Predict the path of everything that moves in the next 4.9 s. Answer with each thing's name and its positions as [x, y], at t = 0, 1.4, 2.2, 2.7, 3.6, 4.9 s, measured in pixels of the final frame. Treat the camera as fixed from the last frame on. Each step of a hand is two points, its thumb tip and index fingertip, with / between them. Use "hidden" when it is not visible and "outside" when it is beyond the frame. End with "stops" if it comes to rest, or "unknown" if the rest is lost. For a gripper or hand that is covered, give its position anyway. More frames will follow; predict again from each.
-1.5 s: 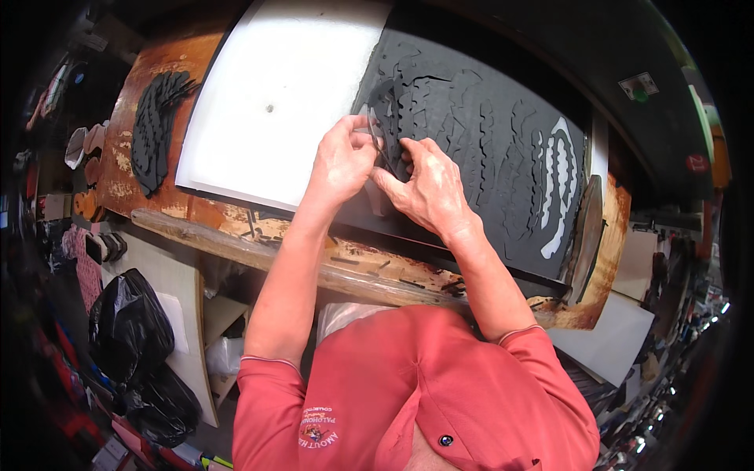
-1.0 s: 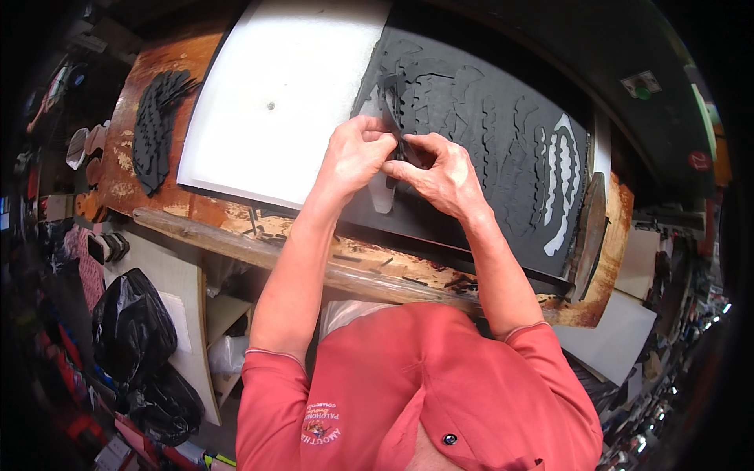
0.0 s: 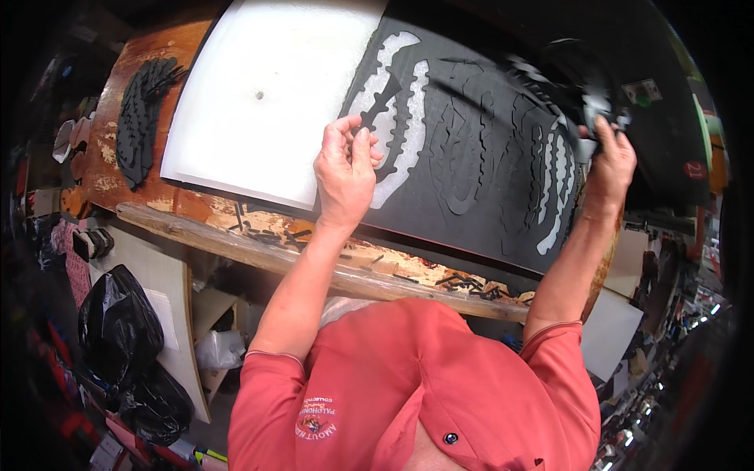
bunch of black die-cut pieces: [583, 88] [478, 137] [483, 139] [497, 133] [624, 181] [529, 167]
left hand: [364, 132]/[360, 122] [424, 163]/[417, 136] [467, 187]/[459, 156] [457, 181]/[449, 155] [414, 160]/[417, 138] [501, 187]/[495, 167]
right hand: [600, 116]/[595, 119] [477, 177]/[473, 176] [484, 172]/[473, 172] [505, 174]/[509, 171] [626, 190]/[613, 195] [514, 209]/[518, 207]

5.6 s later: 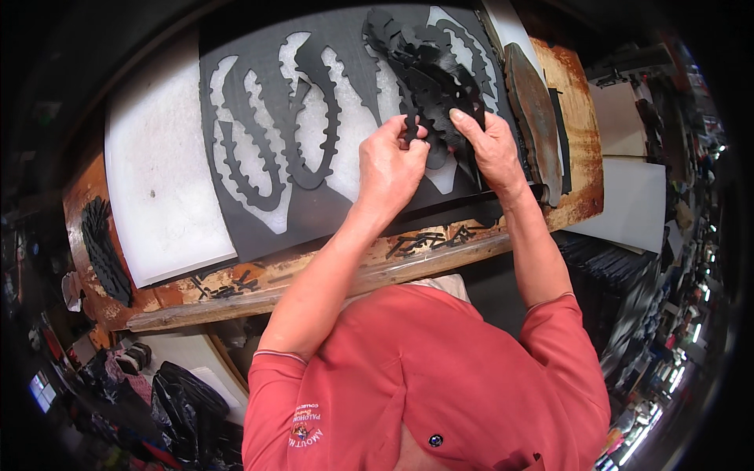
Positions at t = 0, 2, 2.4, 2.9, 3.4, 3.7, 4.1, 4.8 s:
bunch of black die-cut pieces: [436, 85] [620, 62] [436, 105] [283, 176] [297, 212] [308, 216] [225, 275] [40, 277]
left hand: [430, 139]/[415, 121] [390, 118]/[389, 110] [452, 172]/[412, 138] [325, 201]/[364, 196] [345, 229]/[366, 218] [362, 230]/[379, 224] [275, 269]/[279, 256] [59, 284]/[59, 274]
right hand: [452, 111]/[443, 125] [630, 69]/[620, 76] [464, 145]/[468, 136] [360, 222]/[351, 213] [358, 270]/[346, 250] [373, 265]/[377, 266] [279, 344]/[290, 332] [57, 317]/[60, 303]

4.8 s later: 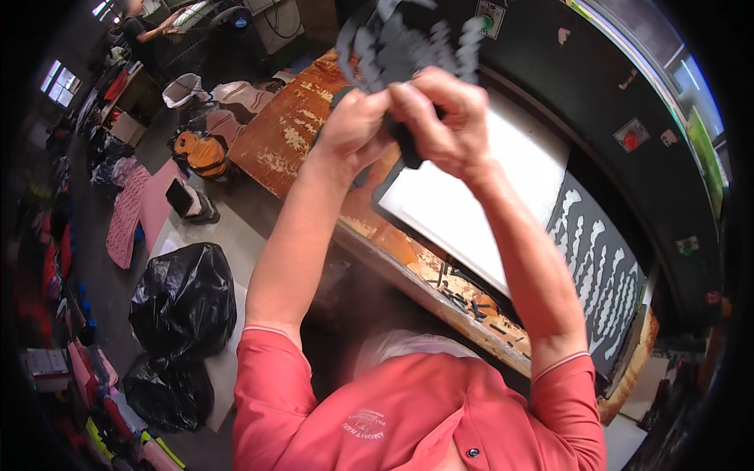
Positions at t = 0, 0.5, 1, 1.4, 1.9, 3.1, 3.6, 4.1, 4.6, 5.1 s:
bunch of black die-cut pieces: [401, 59] [365, 133] stops
metal cutting die: [630, 347] [630, 347] [630, 347] [629, 332] [627, 328] [594, 300] [564, 246] [566, 227] [556, 229] [557, 220]
large black material sheet: [595, 271] [595, 271] [595, 271] [577, 281] [583, 292] [575, 272] stops
left hand: [396, 95]/[410, 97] [351, 144]/[354, 143] [395, 186]/[391, 164] [562, 355]/[580, 342] [559, 342]/[565, 341] [510, 241]/[520, 222] stops
right hand: [387, 101]/[395, 105] [369, 180]/[372, 179] [572, 292]/[572, 290] [612, 342]/[630, 346] [612, 332]/[632, 330] [604, 327]/[609, 290] [554, 277]/[580, 248] [535, 262]/[569, 230] [528, 252]/[561, 222] [529, 249]/[555, 223]

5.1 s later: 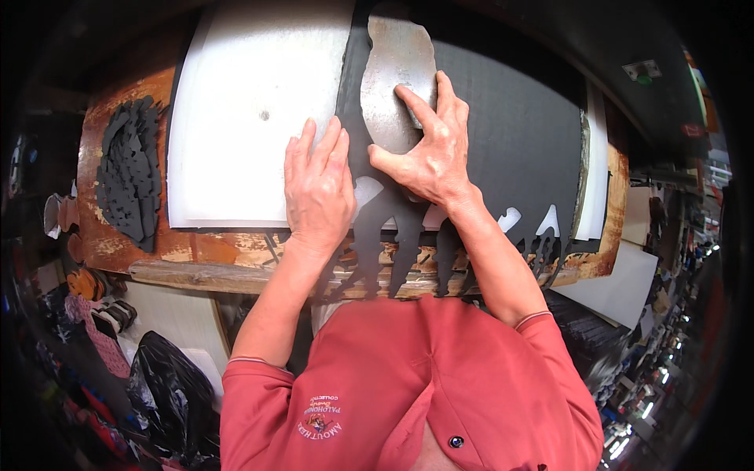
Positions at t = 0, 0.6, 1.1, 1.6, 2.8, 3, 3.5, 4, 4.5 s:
metal cutting die: [398, 88] [391, 122] hidden hidden [408, 100] [418, 95] [461, 106] [555, 113] [490, 116]
worn wooden sliding press table: [353, 259] [406, 267] [403, 256] [386, 263] stops
left hand: [337, 161]/[344, 131] [385, 260]/[385, 259] [379, 235]/[371, 242] [388, 242]/[379, 248] [364, 179]/[366, 156] [374, 157]/[372, 126] [430, 192]/[427, 148] [421, 195]/[418, 150] [418, 193]/[414, 148]
right hand: [380, 149]/[401, 92] [497, 156]/[509, 140] [649, 177]/[638, 175] [521, 242]/[523, 247] [379, 154]/[423, 89] [398, 158]/[431, 93] [472, 136]/[467, 88] [543, 151]/[556, 103] [464, 177]/[489, 127]

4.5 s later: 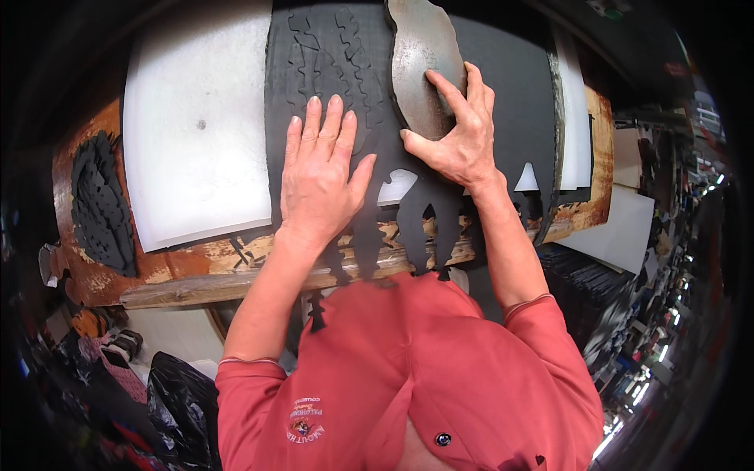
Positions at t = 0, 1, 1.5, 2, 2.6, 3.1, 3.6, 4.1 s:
metal cutting die: [425, 65] [424, 119] hidden hidden hidden [415, 84] [441, 69] [481, 66]
worn wooden sliding press table: [348, 247] [393, 237] [405, 222] [405, 222] [387, 218] [371, 238] stops
left hand: [365, 159]/[350, 115] [370, 237]/[363, 248] [362, 212]/[350, 228] [361, 208]/[345, 219] [374, 226]/[362, 237] [376, 170]/[375, 159] [387, 132]/[379, 94] [420, 157]/[417, 116]
right hand: [413, 134]/[428, 77] [425, 117]/[448, 83] [587, 160]/[581, 158] [508, 186]/[508, 184] [520, 194]/[519, 187] [407, 133]/[441, 72] [446, 115]/[451, 55] [498, 105]/[479, 55]

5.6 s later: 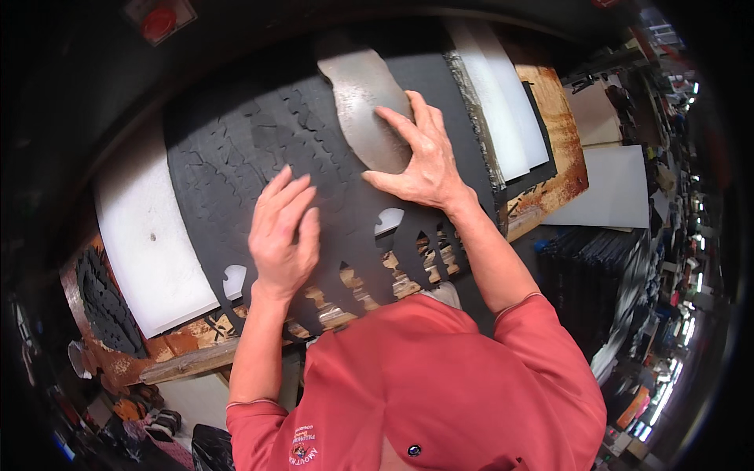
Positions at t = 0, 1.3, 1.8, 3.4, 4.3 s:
metal cutting die: [369, 108] hidden hidden [396, 100] [495, 74]
left hand: [310, 210]/[310, 193] [326, 266]/[319, 283] [321, 259]/[312, 276] [405, 187]/[397, 157] [404, 195]/[394, 163]
right hand: [376, 173]/[384, 109] [464, 190]/[478, 190] [455, 189]/[471, 183] [411, 143]/[405, 84] [513, 102]/[499, 58]

